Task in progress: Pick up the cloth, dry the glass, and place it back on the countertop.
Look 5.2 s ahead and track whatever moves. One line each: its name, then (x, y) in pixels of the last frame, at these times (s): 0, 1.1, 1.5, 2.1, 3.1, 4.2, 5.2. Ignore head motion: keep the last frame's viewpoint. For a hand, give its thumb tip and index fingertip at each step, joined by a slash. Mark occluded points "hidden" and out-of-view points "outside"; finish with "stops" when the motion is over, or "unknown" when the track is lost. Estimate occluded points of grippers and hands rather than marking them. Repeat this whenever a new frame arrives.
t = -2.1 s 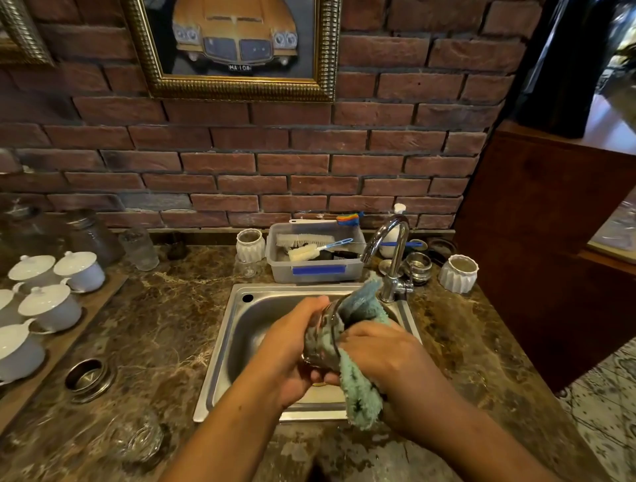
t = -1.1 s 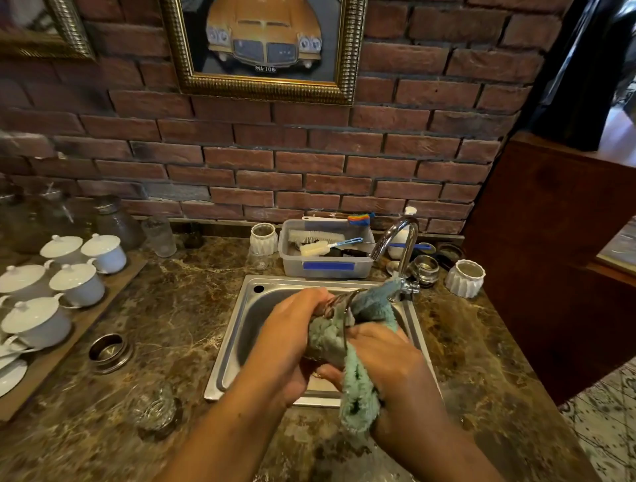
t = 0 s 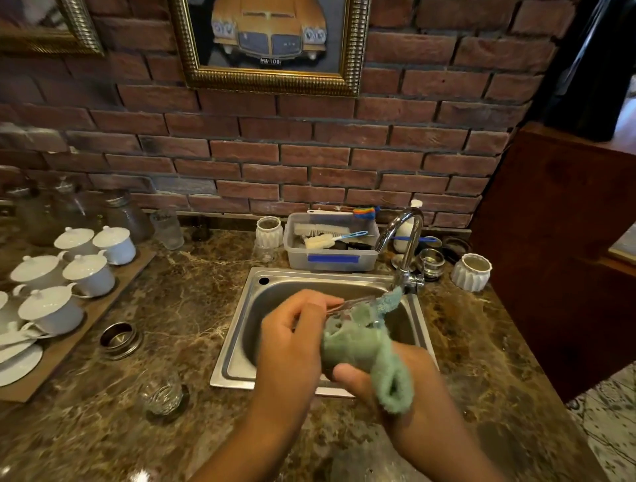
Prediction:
green cleaning cloth: (370, 350) (418, 336) (388, 319) (385, 303) (349, 298) (324, 411) (310, 425)
clear drinking glass: (345, 328) (374, 326) (357, 317) (353, 311) (338, 358) (277, 389) (225, 395)
left hand: (318, 296)/(344, 310) (363, 307)/(373, 304) (345, 288)/(358, 298) (350, 290)/(354, 285) (321, 315)/(357, 315) (298, 422)/(268, 367) (232, 424)/(200, 399)
right hand: (327, 379)/(324, 362) (384, 355)/(364, 320) (349, 341)/(344, 331) (367, 306)/(350, 292) (352, 304)/(341, 298) (324, 430)/(300, 397) (324, 451)/(301, 413)

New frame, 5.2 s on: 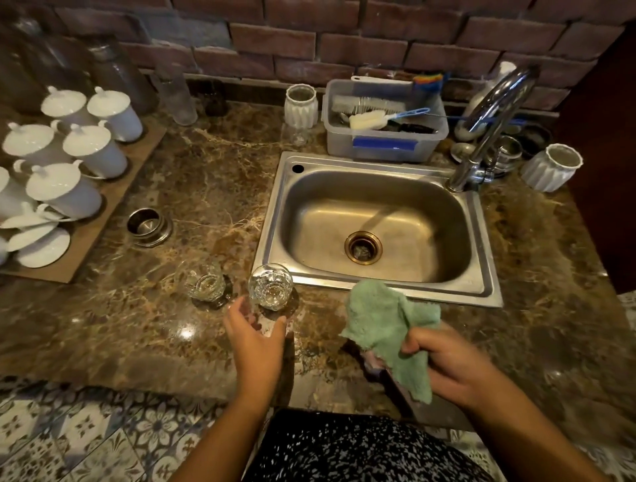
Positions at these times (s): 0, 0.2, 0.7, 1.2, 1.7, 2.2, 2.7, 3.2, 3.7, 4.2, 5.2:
green cleaning cloth: (388, 333) (396, 342) (425, 348) (439, 357) (406, 370) (408, 347) (401, 335) (384, 339) (379, 335) (379, 335) hidden
clear drinking glass: (270, 287) (270, 287) (270, 287) (270, 287) (270, 287) (270, 287) (270, 287) (270, 287) (272, 286) (273, 290) (5, 361)
clear drinking glass: (206, 283) (206, 283) (206, 283) (206, 283) (206, 283) (206, 283) (206, 283) (206, 283) (212, 285) (218, 287) outside
left hand: (284, 317)/(248, 293) (356, 310)/(356, 275) (386, 330)/(388, 338) (389, 329)/(386, 328) (381, 344)/(381, 341) (378, 342)/(387, 318) (386, 334)/(375, 301) (362, 318)/(360, 304) (231, 285)/(233, 240) (204, 289)/(223, 260) outside
right hand: (400, 357)/(365, 315) (407, 365)/(365, 323) (432, 351)/(394, 307) (439, 354)/(398, 319) (420, 351)/(411, 349) (419, 346)/(413, 327) (406, 349)/(412, 314) (383, 309)/(375, 297) (248, 297)/(260, 244) (252, 304)/(251, 264) outside

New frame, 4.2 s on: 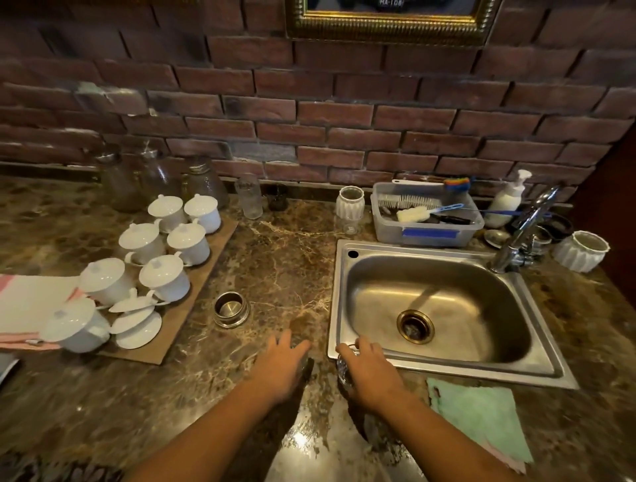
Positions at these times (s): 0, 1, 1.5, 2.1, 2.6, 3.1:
clear drinking glass: (347, 371) (113, 448) (34, 462) (94, 415) (123, 392) (125, 384)
clear drinking glass: (301, 368) outside outside outside (34, 399) (50, 390)
left hand: (292, 370)/(308, 340) outside outside outside (23, 412)/(48, 372) (43, 398)/(70, 356)
right hand: (341, 385)/(336, 344) outside/(48, 453) outside (38, 446)/(41, 391) (70, 415)/(85, 366) (73, 400)/(94, 356)

